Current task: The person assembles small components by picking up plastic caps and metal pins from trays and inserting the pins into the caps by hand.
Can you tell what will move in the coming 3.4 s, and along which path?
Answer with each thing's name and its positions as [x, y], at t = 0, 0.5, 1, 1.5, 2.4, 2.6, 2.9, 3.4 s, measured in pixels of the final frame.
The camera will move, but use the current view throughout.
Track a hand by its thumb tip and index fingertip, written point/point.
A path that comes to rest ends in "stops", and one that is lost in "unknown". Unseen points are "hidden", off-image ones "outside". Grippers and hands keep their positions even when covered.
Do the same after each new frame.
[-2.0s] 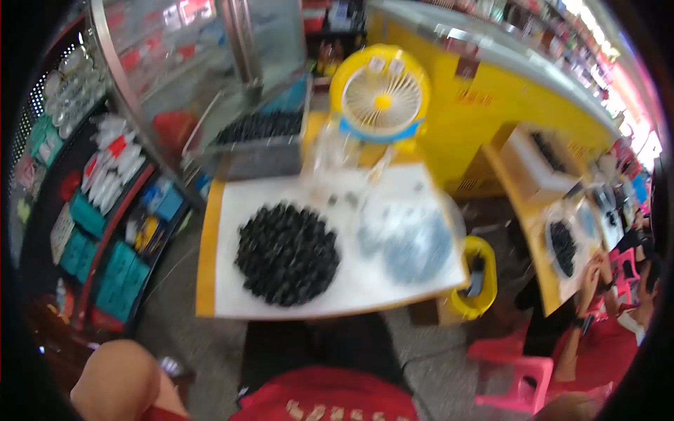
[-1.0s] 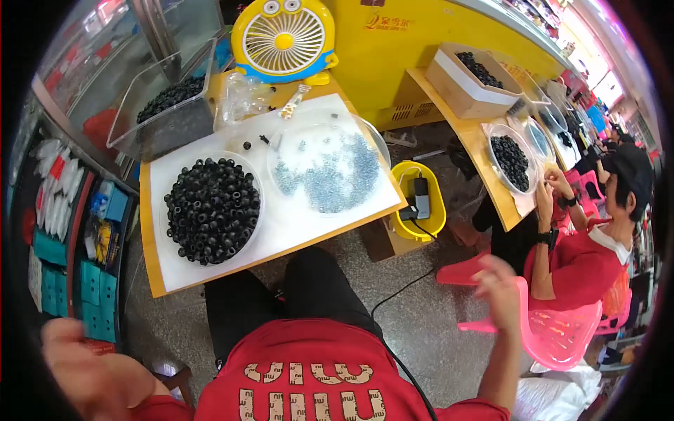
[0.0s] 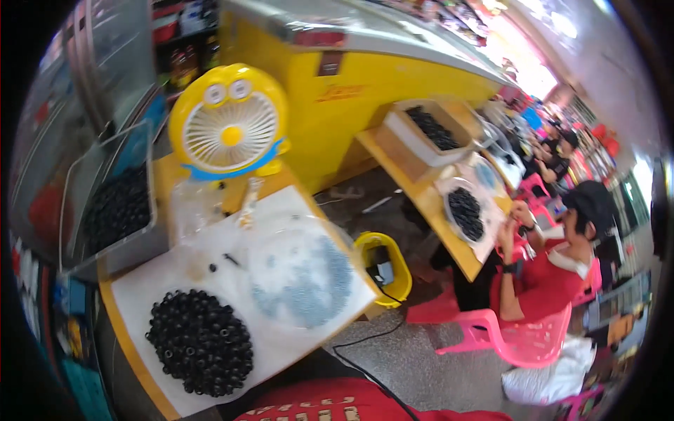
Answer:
left hand: [228, 375]/[222, 374] outside [339, 419]/outside outside [551, 299]/[539, 307] [556, 297]/[551, 306] [219, 408]/[214, 400] [236, 351]/[209, 321]
right hand: [384, 406]/[382, 404] [380, 388]/[377, 375] [370, 400]/[361, 382] [376, 388]/[378, 358] [565, 326]/[579, 311] [571, 318]/[586, 299] [362, 265]/[357, 250] [293, 284]/[278, 272]

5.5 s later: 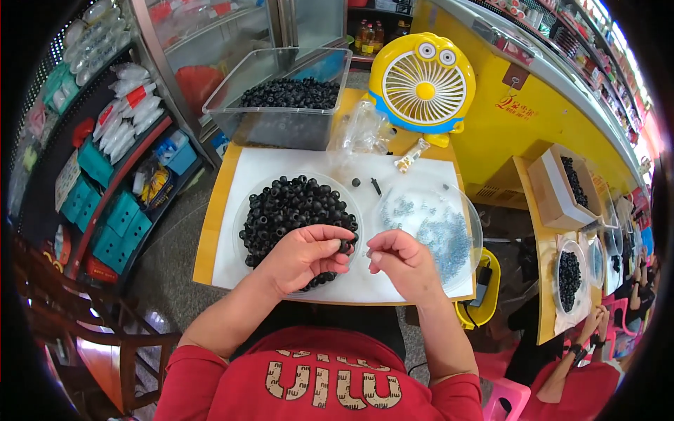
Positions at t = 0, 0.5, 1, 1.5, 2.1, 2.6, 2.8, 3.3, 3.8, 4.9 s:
black plastic cap: [344, 247] [344, 271] [341, 311] [309, 309] [286, 303] [290, 299] [304, 285] [333, 288] [345, 294] [343, 293]
small metal pin: [368, 253] [351, 268] hidden hidden hidden hidden hidden hidden hidden hidden
small black plastic insert: hidden hidden hidden hidden hidden hidden [318, 254] [343, 282] [353, 288] [346, 291]
left hand: [339, 240]/[352, 232] [341, 271]/[352, 259] [338, 310]/[353, 297] [307, 310]/[318, 299] [286, 304]/[285, 296] [292, 297]/[294, 290] [303, 286]/[305, 272] [332, 288]/[330, 264] [344, 296]/[342, 264] [343, 299]/[339, 264]
right hand: [377, 255]/[373, 244] [361, 270]/[361, 260] [347, 305]/[341, 280] [395, 244]/[391, 232] [365, 237]/[363, 232] [326, 251]/[317, 242] [325, 261]/[321, 247] [357, 283]/[349, 274] [358, 293]/[353, 281] [354, 292]/[352, 284]

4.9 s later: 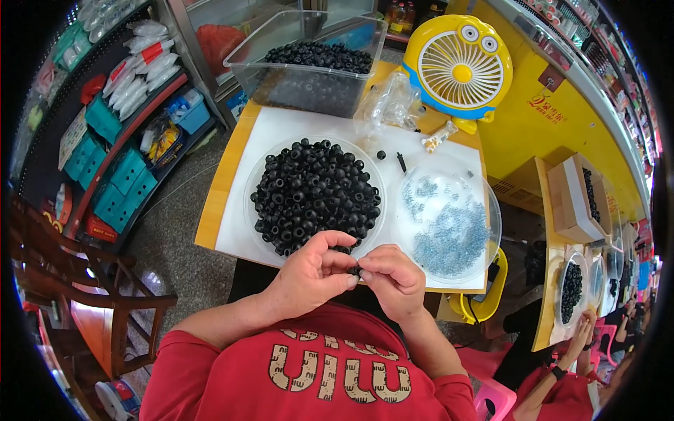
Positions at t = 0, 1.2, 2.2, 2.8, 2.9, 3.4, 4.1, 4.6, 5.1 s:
black plastic cap: hidden hidden hidden hidden hidden hidden [352, 221] [373, 236] [382, 245]
small metal pin: hidden hidden hidden hidden hidden hidden hidden [414, 217] [386, 238]
left hand: [355, 278]/[355, 241] [359, 280]/[365, 285] [360, 287]/[363, 293] [320, 82]/[319, 84] [323, 154]/[321, 155] [351, 226]/[354, 220] [345, 211]/[358, 208] [369, 233]/[380, 223] [385, 249]/[385, 224]
right hand: [366, 272]/[366, 263] [360, 282]/[365, 265] [361, 293]/[361, 272] [436, 231]/[435, 222] [431, 220]/[431, 215] [451, 227]/[446, 215] [426, 219]/[423, 214] [419, 218]/[415, 212] [393, 244]/[397, 235]

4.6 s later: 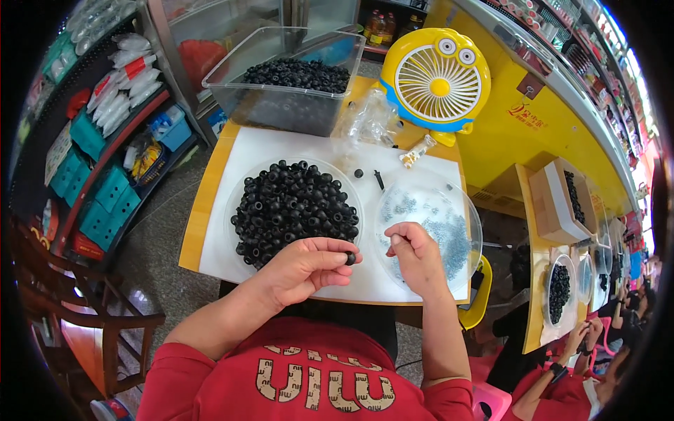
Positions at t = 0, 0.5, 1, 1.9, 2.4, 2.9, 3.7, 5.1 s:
black plastic cap: [350, 258] [359, 267] [307, 300] [294, 302] [320, 280] [332, 283] [336, 285] [339, 292]
small metal pin: [391, 237] [363, 260] hidden hidden hidden hidden hidden hidden
small black plastic insert: hidden hidden hidden hidden [339, 259] [335, 278] hidden [343, 290]
left hand: [346, 255]/[356, 245] [362, 270]/[361, 246] [308, 304]/[312, 294] [297, 304]/[300, 294] [318, 285]/[318, 254] [332, 289]/[328, 253] [333, 283]/[331, 260] [334, 293]/[345, 289]
right hand: [397, 238]/[392, 231] [370, 265]/[373, 257] [360, 271]/[359, 262] [329, 237]/[332, 227] [349, 259]/[343, 245] [347, 279]/[342, 272] [337, 294]/[336, 267] [350, 290]/[339, 278]

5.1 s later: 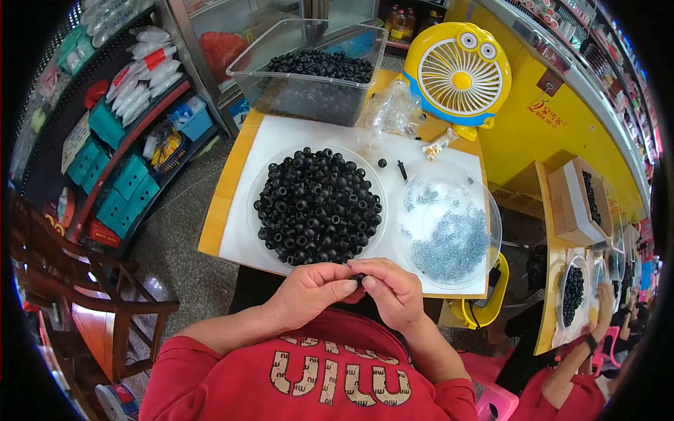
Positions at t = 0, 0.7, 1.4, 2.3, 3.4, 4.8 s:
left hand: [354, 280]/[365, 276] [354, 280]/[364, 275] [354, 283]/[364, 278] [340, 266]/[350, 262] [362, 281]/[370, 289] [352, 201]/[357, 194]
right hand: [370, 277]/[359, 264] [372, 273]/[360, 263] [370, 275]/[365, 267] [343, 281]/[348, 260] [361, 290]/[365, 274] [418, 229]/[420, 227]

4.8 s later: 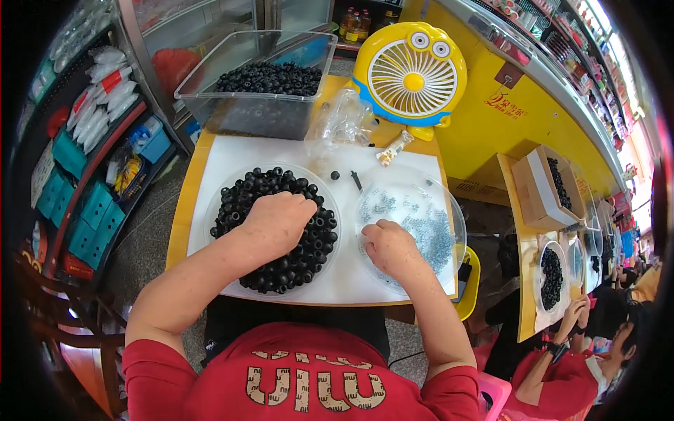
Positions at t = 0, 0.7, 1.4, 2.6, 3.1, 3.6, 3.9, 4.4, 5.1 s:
black plastic cap: hidden [298, 260] [320, 278] [278, 315] [270, 314] [271, 314] [279, 288] [301, 290] [302, 292]
small black plastic insert: hidden hidden hidden hidden hidden hidden [296, 253] [302, 284] hidden
left hand: [302, 219]/[306, 212] [300, 260]/[304, 249] [319, 281]/[325, 263] [277, 314]/[282, 307] [271, 315]/[275, 306] [272, 314]/[276, 306] [280, 293]/[282, 277] [303, 294]/[299, 268] [303, 294]/[298, 272]
right hand: [376, 239]/[377, 236] [395, 240]/[389, 229] [391, 241]/[391, 237] [343, 262]/[340, 253] [289, 221]/[286, 212] [281, 223]/[276, 217] [306, 250]/[300, 242] [313, 281]/[309, 276] [309, 284]/[305, 278]

